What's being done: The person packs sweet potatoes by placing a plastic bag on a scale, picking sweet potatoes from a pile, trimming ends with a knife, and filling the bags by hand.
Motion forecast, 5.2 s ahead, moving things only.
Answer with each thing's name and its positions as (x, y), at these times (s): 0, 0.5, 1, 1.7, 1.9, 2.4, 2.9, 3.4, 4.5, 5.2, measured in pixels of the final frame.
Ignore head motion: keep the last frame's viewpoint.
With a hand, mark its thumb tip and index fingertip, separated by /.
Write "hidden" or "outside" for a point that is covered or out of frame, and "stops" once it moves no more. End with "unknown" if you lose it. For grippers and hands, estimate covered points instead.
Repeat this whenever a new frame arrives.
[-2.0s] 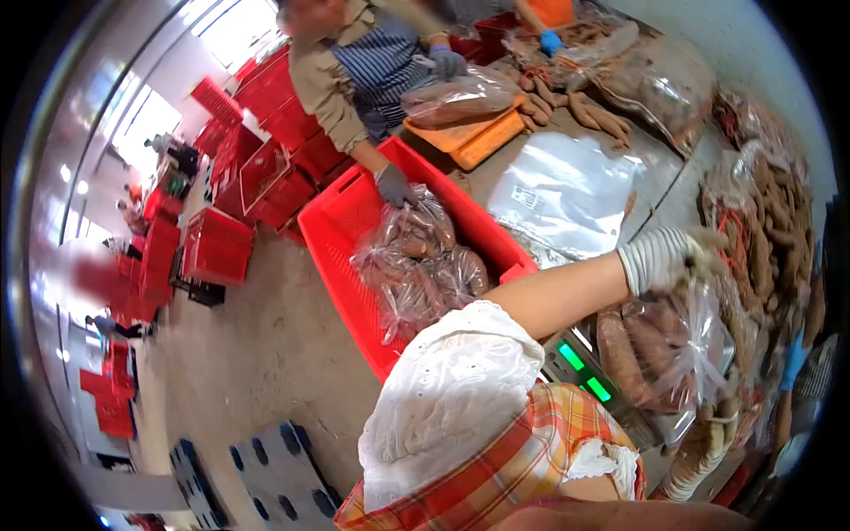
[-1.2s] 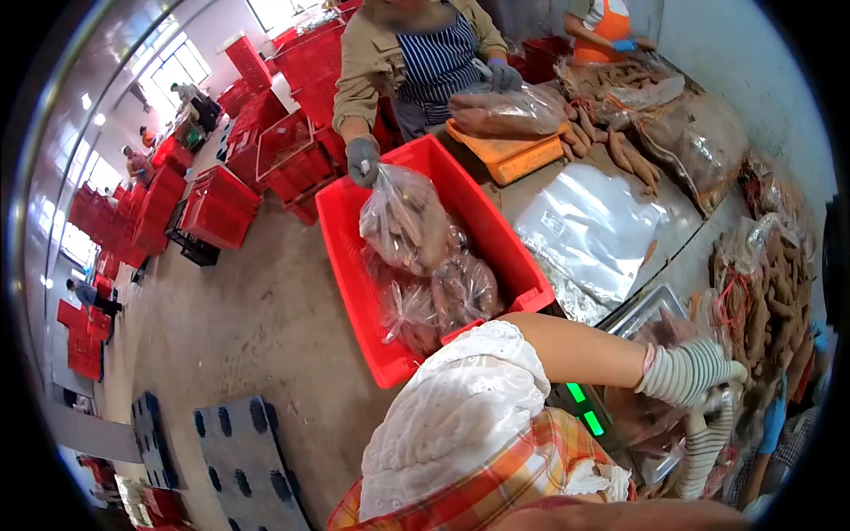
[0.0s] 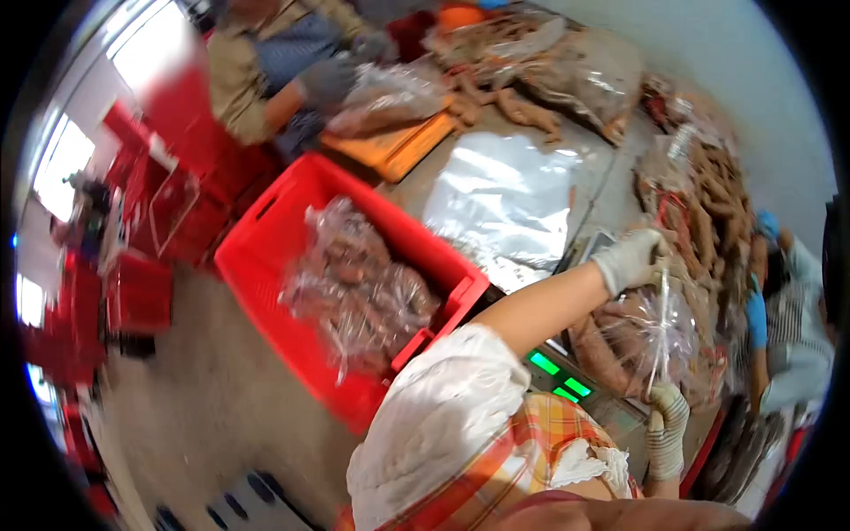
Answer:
tied clear bag of sweet potatoes: (637, 340) (629, 341) (588, 319) (410, 292) (414, 291) (414, 300) (402, 289) (390, 278) stops
clear plastic bag: (502, 196) (502, 196) (502, 196) (502, 196) (502, 196) (502, 196) (524, 196) (520, 202) (647, 213) (676, 316)
left hand: (653, 266)/(662, 247) (673, 317)/(674, 304) (573, 234)/(564, 219) (403, 252)/(401, 257) (403, 237)/(389, 227) (431, 258)/(418, 253) (504, 226)/(499, 216) (485, 176)/(475, 179) (638, 222)/(635, 219) (628, 300)/(622, 301)
right hand: (653, 404)/(650, 397) (698, 385)/(695, 360) (667, 395)/(660, 322) (544, 350)/(528, 336) (547, 368)/(534, 354) (581, 381)/(570, 365) (615, 370)/(605, 352) (632, 341)/(620, 328) (636, 250)/(631, 235) (706, 338)/(700, 331)

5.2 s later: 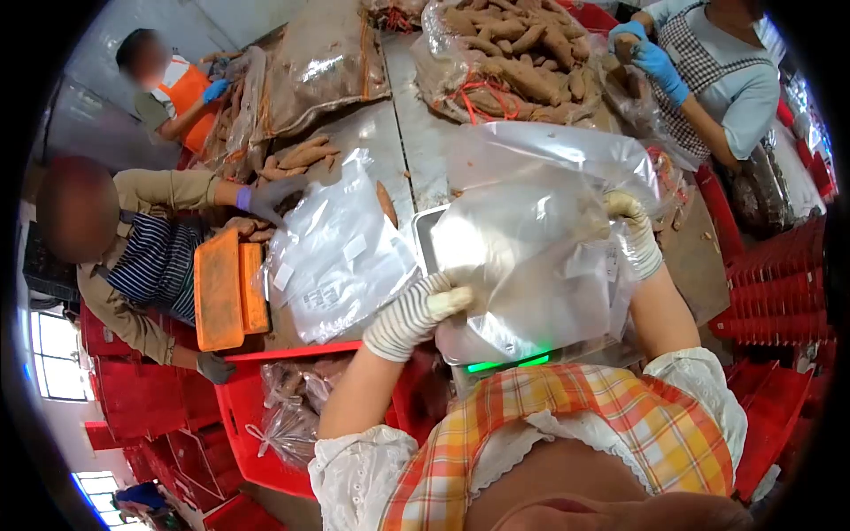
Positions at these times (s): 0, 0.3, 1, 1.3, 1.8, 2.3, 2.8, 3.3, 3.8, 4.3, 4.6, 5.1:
clear plastic bag: (538, 246) (540, 245) (495, 242) (522, 282) (597, 261) (521, 229) (541, 256) (557, 239) (564, 235) (583, 268) stops
thick sweet potato: hidden hidden hidden hidden (551, 88) (551, 88) (551, 88) (529, 76) (539, 85) (558, 119) (555, 167) (538, 245)
left hand: (468, 290)/(477, 276) (490, 286)/(488, 288) (379, 302)/(368, 300) (441, 309)/(364, 271) (478, 265)/(484, 226) (398, 350)/(372, 274) (474, 282)/(470, 266) (538, 264)/(539, 258) (535, 249)/(537, 249) (563, 251)/(563, 241) (565, 244)/(564, 238) (540, 257)/(511, 215)
right hand: (607, 209)/(593, 208) (660, 170)/(656, 148) (604, 178)/(588, 173) (605, 222)/(589, 182) (602, 334)/(590, 329) (571, 185)/(577, 154) (610, 315)/(586, 289) (546, 88)/(550, 71) (554, 75)/(541, 87) (601, 101)/(558, 103) (591, 146)/(551, 151) (562, 277)/(549, 211)

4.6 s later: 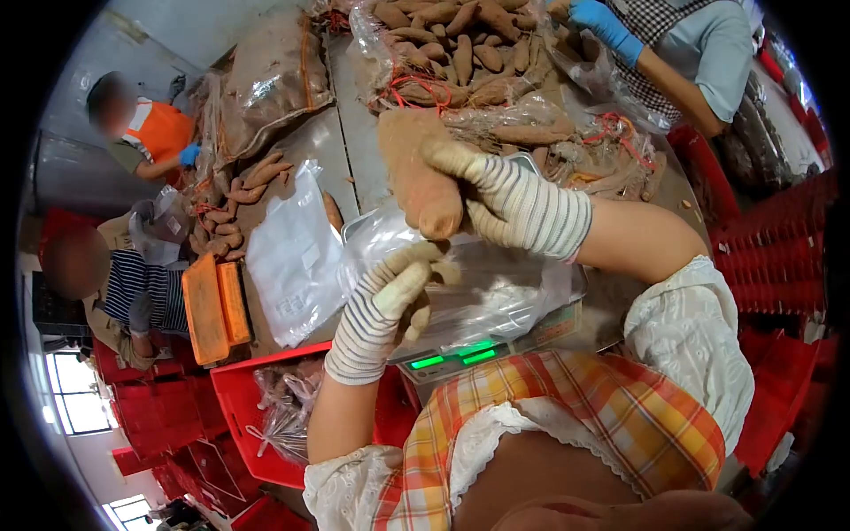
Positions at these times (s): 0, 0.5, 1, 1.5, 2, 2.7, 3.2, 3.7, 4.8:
clear plastic bag: (478, 285) (478, 285) (452, 262) (439, 243) (427, 253) (448, 258) (476, 247) (461, 254) (470, 259)
thick sweet potato: (421, 173) (429, 251) (434, 282) (448, 278) (429, 272) (454, 268) (473, 265) (464, 264) (460, 261)
left hand: (421, 262)/(442, 247) (404, 275)/(383, 231) (342, 296)/(338, 249) (427, 291)/(425, 252) (433, 333)/(447, 301) (439, 304)/(443, 250) (444, 250)/(441, 231) (440, 252)/(438, 233) (350, 151)/(357, 134)
right hand: (434, 149)/(410, 158) (461, 282)/(437, 214) (484, 275)/(449, 247) (481, 295)/(448, 250) (460, 291)/(451, 258) (464, 286)/(450, 258) (470, 77)/(469, 73) (456, 88)/(469, 91) (490, 23)/(484, 28)

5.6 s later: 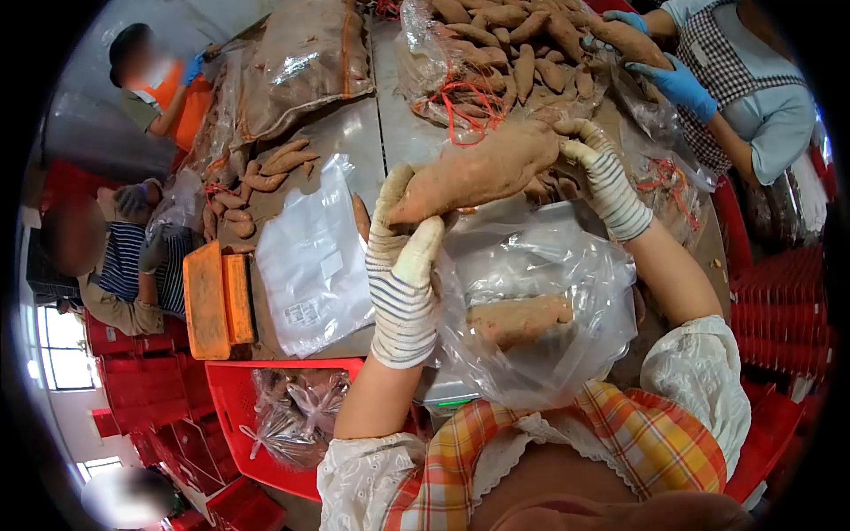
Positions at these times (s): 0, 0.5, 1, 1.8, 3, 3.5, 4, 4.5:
long reddish sweet potato: (475, 173) (498, 164) (542, 218) (625, 320) (438, 245) (434, 226) (437, 210) (410, 215)
dark-handled knife: hidden hidden (669, 326) (655, 305) hidden hidden hidden hidden
left hand: (423, 215)/(401, 170) (432, 169)/(427, 144) (549, 190)/(527, 154) (620, 357)/(634, 286) (359, 275)/(358, 203) (328, 244)/(369, 221) (340, 242)/(374, 219) (332, 251)/(361, 225)
right hand: (564, 143)/(558, 130) (601, 202)/(602, 160) (659, 322)/(665, 303) (650, 319)/(648, 301) (571, 205)/(535, 218) (518, 216)/(492, 190) (525, 144)/(492, 175) (467, 168)/(486, 215)

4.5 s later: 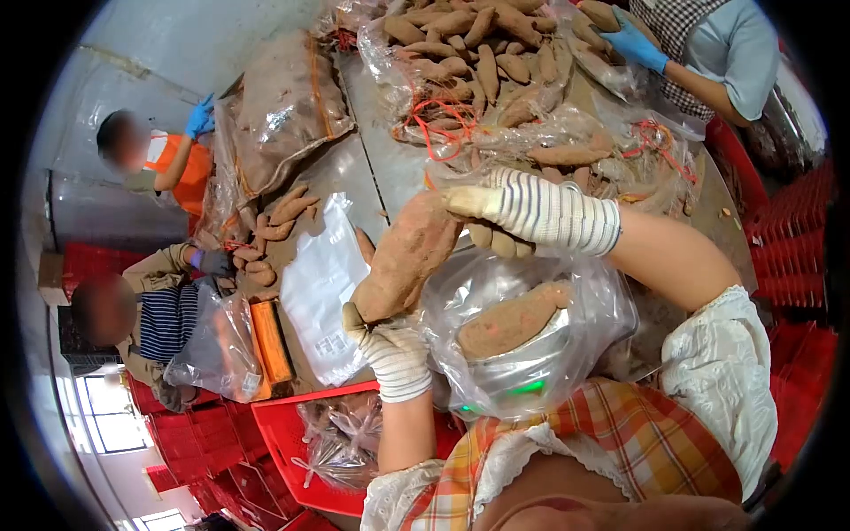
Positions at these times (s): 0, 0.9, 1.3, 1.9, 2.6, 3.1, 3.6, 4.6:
clear plastic bag: (521, 329) (521, 329) (521, 329) (521, 329) (494, 291) (504, 278) stops
long reddish sweet potato: (408, 255) (392, 260) (413, 270) (395, 320) (474, 297) (508, 277) stops
left hand: (344, 303)/(368, 271) (332, 316)/(347, 280) (374, 324)/(344, 287) (357, 376)/(309, 308) (385, 367)/(363, 307) (494, 294)/(480, 258) stops
right hand: (445, 201)/(479, 240) (449, 166)/(444, 231) (490, 209)/(461, 215) (492, 337)/(439, 284) (531, 304)/(507, 258) (520, 97)/(522, 82) (542, 68)/(540, 55) (535, 55)/(542, 34)

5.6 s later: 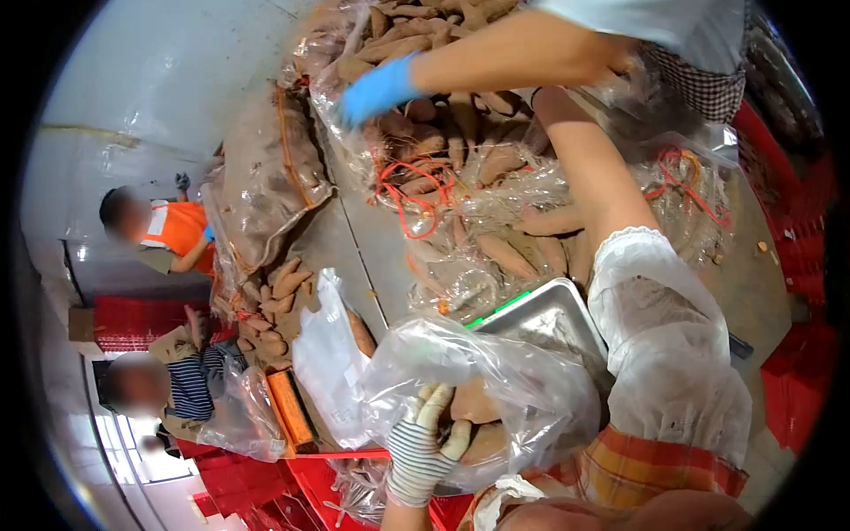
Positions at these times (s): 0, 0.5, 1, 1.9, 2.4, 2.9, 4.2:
clear plastic bag: (478, 398) (478, 394) (476, 394) (487, 410) (493, 478) stops
large tapered sweet potato: hidden hidden hidden (641, 237) (637, 467) (588, 476) (588, 445)
left hand: (466, 422)/(445, 389) (466, 422)/(448, 391) (465, 422)/(447, 390) (454, 436)/(440, 398) outside/(546, 482) (473, 505)/(515, 456) (553, 513)/(545, 426)
right hand: (481, 78)/(488, 51) (459, 71)/(468, 52) (306, 123)/(308, 118) (664, 188)/(628, 200) (700, 465)/(672, 395) outside/(638, 440) (713, 340)/(677, 347)

